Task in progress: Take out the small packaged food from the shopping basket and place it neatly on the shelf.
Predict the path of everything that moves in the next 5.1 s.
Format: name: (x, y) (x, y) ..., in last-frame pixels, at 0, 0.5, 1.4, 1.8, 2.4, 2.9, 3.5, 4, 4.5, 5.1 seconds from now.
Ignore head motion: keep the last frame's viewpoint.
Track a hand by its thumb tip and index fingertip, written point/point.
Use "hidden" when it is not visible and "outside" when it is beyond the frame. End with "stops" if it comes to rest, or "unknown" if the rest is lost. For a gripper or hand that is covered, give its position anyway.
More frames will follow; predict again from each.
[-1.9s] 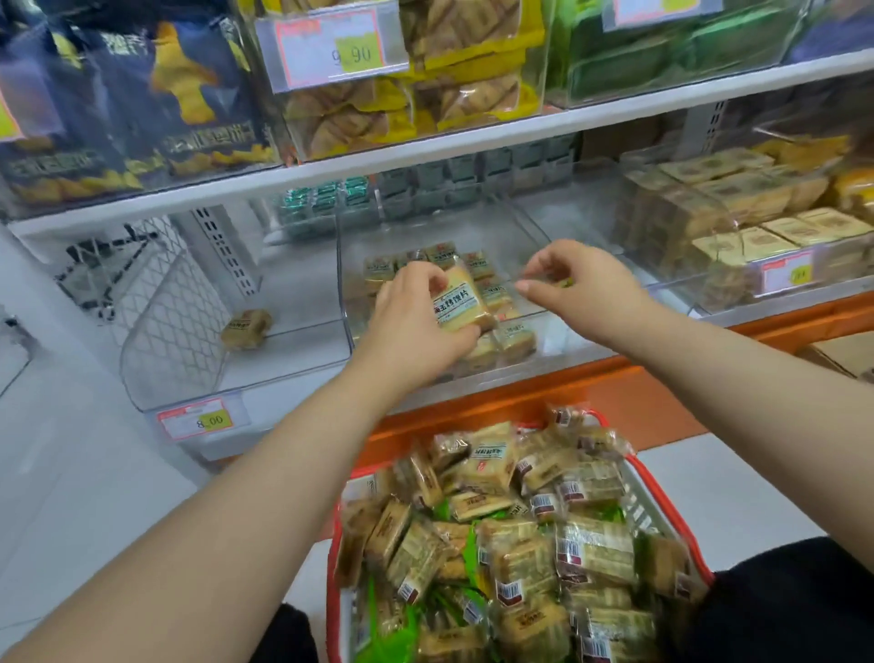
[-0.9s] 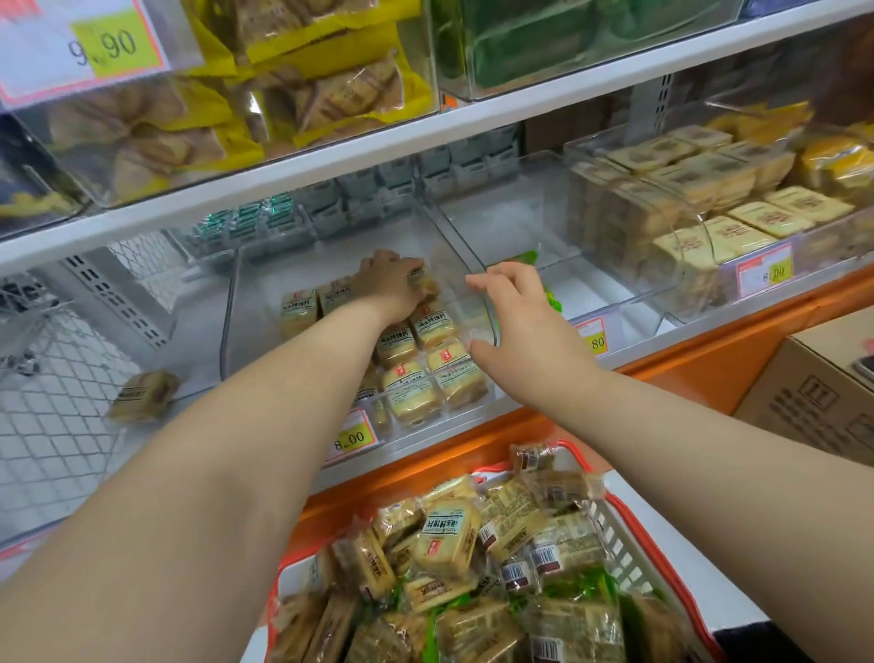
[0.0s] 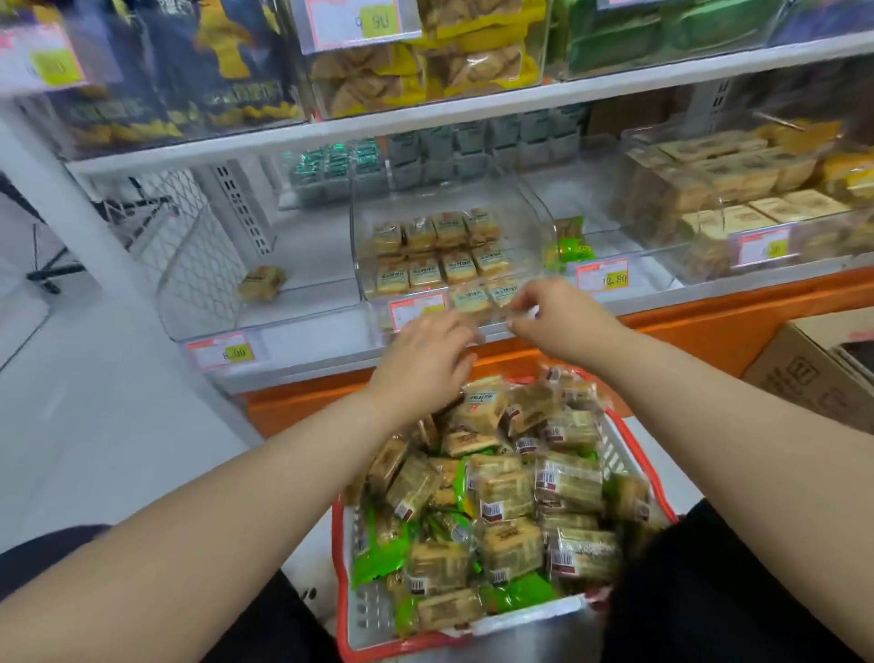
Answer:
small tan cracker packet: hidden hidden (435, 417) (425, 406) (389, 263) stops
left hand: (474, 355)/(480, 337) (435, 514)/(439, 480) (419, 432)/(431, 390) (417, 382)/(422, 345) (360, 310)/(350, 249) (357, 310)/(350, 245) (354, 294)/(350, 255) (375, 457)/(356, 431) (347, 424)/(345, 435) (423, 405)/(420, 380)
right hand: (506, 319)/(509, 307) (519, 506)/(485, 461) (452, 432)/(453, 368) (424, 404)/(426, 370) (389, 255)/(404, 259) (391, 266)/(400, 271) (401, 268)/(409, 268) (445, 427)/(441, 413) (458, 452)/(458, 438) (425, 390)/(435, 380)

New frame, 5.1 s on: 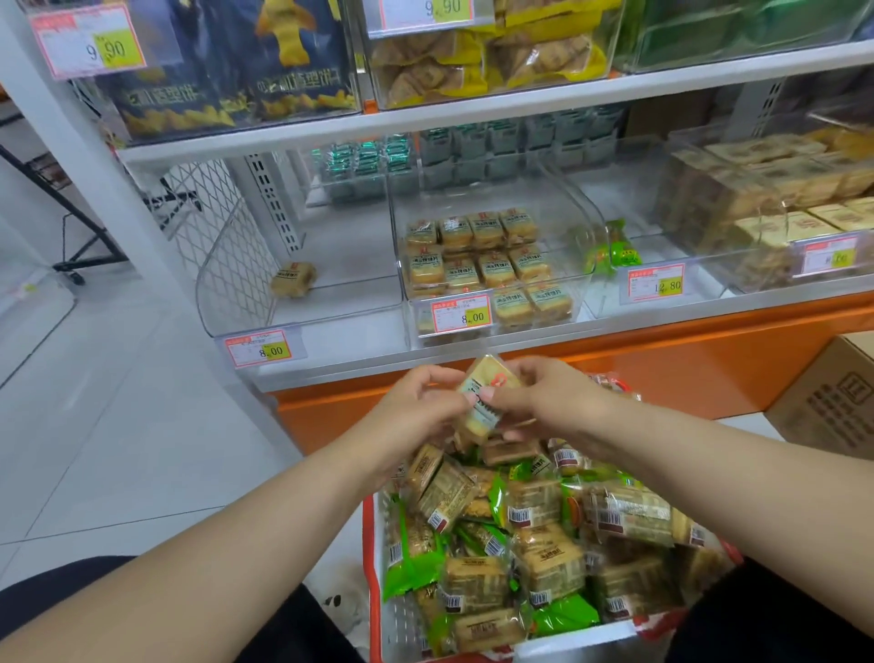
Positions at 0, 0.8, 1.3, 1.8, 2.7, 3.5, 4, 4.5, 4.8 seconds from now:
small tan cracker packet: (485, 396) (477, 239) (467, 257) (457, 257) stops
small tan cracker packet: hidden hidden hidden hidden hidden (469, 467) (514, 277) (518, 214) (501, 249)
left hand: (473, 410)/(470, 383) (425, 306)/(412, 266) (415, 299)/(395, 236) (417, 304)/(396, 236) (445, 422)/(439, 410) (460, 450)/(479, 438) (538, 307)/(500, 247) (531, 228)/(504, 199) (511, 259)/(503, 217)
right hand: (476, 394)/(483, 383) (475, 242)/(487, 245) (469, 257)/(491, 265) (461, 259)/(481, 264) (475, 394)/(475, 397) (482, 437)/(482, 375) (519, 276)/(541, 274) (593, 223)/(592, 229) (577, 256)/(582, 256)

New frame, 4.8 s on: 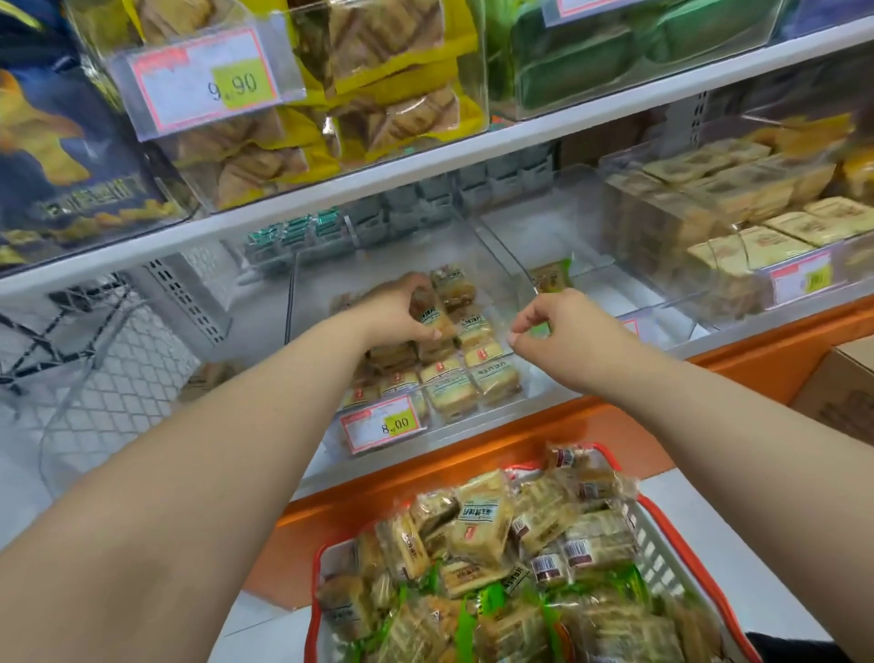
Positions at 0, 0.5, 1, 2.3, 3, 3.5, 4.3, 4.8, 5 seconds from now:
small tan cracker packet: hidden hidden hidden (472, 570) (457, 340) (467, 276) (471, 314) stops
left hand: (441, 332)/(428, 282) (436, 352)/(435, 300) (435, 470)/(442, 446) (440, 580)/(476, 565) (479, 391)/(421, 298) (494, 282)/(451, 249) (483, 323)/(476, 281) (470, 338)/(463, 291) (472, 336)/(451, 290)
right hand: (504, 334)/(510, 334) (496, 349)/(506, 332) (478, 461)/(488, 419) (461, 661)/(460, 556) (443, 379)/(477, 357) (520, 331)/(506, 289) (531, 328)/(508, 286) (519, 337)/(507, 282) (514, 343)/(514, 290)

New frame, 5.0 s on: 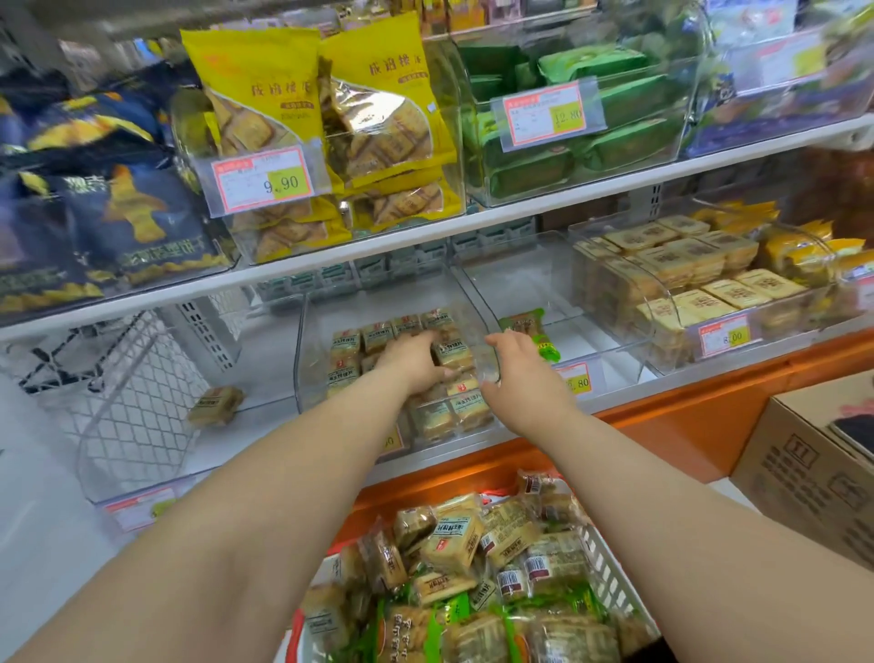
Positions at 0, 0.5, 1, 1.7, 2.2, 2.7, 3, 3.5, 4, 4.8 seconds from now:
small tan cracker packet: hidden hidden hidden (452, 540) (437, 357) (471, 381) (478, 387) (469, 381) stops
small tan cracker packet: (453, 536) (453, 536) (453, 536) (453, 536) (453, 536) (453, 536) (453, 536) (453, 536) (433, 536) (410, 385)
left hand: (453, 371)/(437, 330) (452, 597)/(456, 572) outside/(467, 599) (453, 616)/(429, 479) (445, 382)/(419, 321) (472, 383)/(469, 378) (479, 360)/(477, 358) (456, 445)/(460, 418) (395, 526)/(407, 523) (385, 383)/(365, 349)
right hand: (485, 377)/(487, 333) (512, 569)/(516, 543) outside/(538, 606) (440, 558)/(431, 573) (497, 341)/(500, 346) (511, 357)/(519, 348) (514, 373)/(520, 367) (499, 505)/(502, 492) (425, 575)/(447, 495) (412, 381)/(415, 365)

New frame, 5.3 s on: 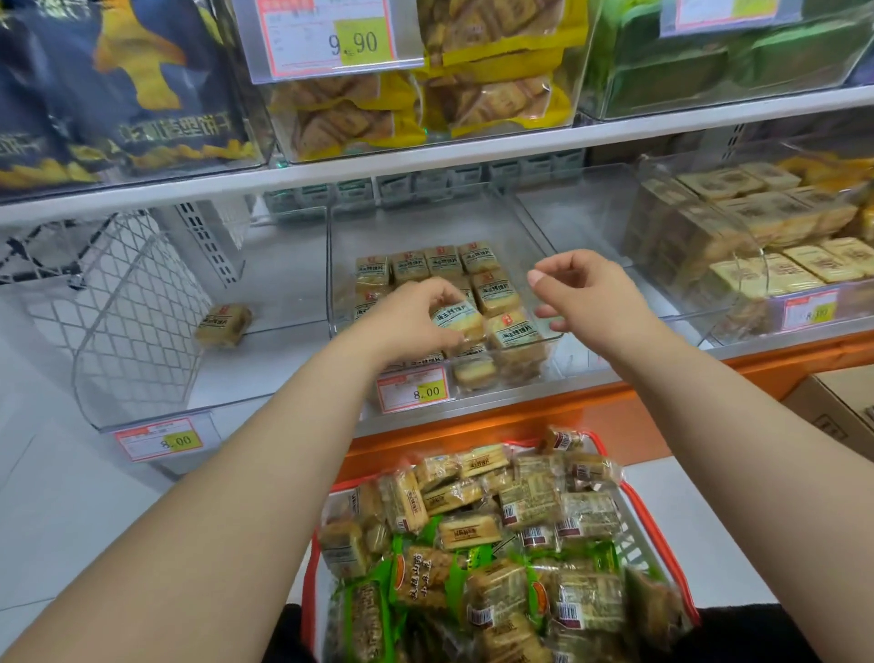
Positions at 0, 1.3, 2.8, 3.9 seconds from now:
small tan cracker packet: (459, 320) (469, 337) stops
small tan cracker packet: hidden hidden (414, 337) (432, 344)
left hand: (468, 340)/(466, 298) (475, 440)/(491, 431) (418, 358)/(417, 297) (429, 325)/(439, 318)
right hand: (528, 269)/(533, 270) (491, 517)/(485, 500) (465, 341)/(469, 364) (464, 338)/(458, 348)

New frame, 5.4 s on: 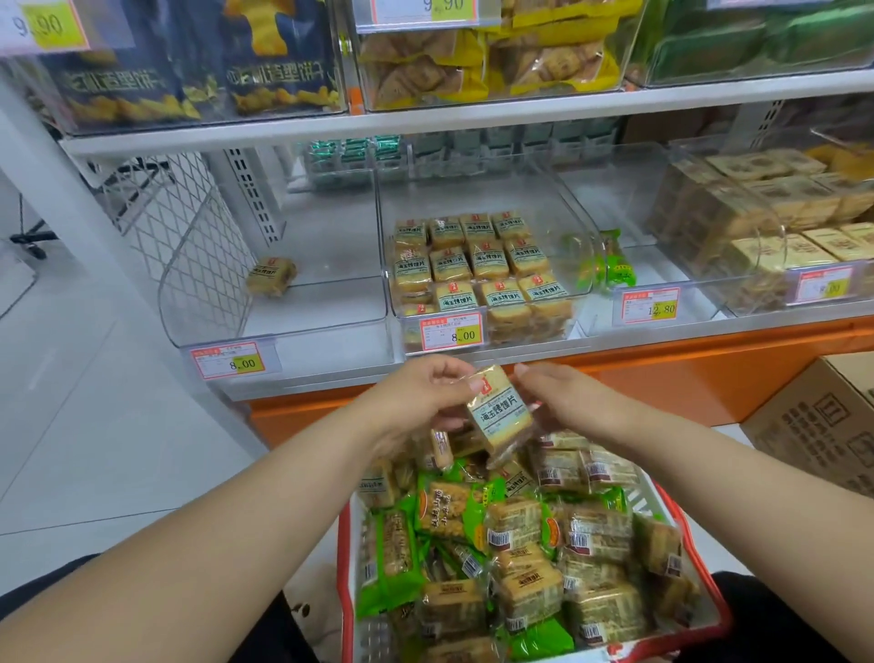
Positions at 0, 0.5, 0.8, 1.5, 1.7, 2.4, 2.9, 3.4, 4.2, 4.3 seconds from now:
small tan cracker packet: (497, 409) (468, 349) (431, 252) (418, 300) (420, 303) (415, 295) (419, 303) stops
small tan cracker packet: hidden hidden hidden hidden hidden hidden (458, 657) (458, 657) (485, 472) (484, 437)
left hand: (482, 386)/(482, 381) (462, 310)/(442, 306) (378, 214)/(378, 225) (401, 286)/(379, 240) (403, 286)/(378, 238) (418, 300)/(387, 248) (464, 429)/(471, 397) (440, 617)/(439, 585) (478, 476)/(465, 449) (478, 430)/(461, 416)
right hand: (509, 369)/(499, 391) (462, 387)/(457, 305) (433, 282)/(445, 237) (424, 315)/(410, 287) (426, 314)/(400, 290) (423, 302)/(419, 268) (502, 517)/(495, 508) outside/(471, 613) (498, 492)/(497, 408) (481, 483)/(483, 381)

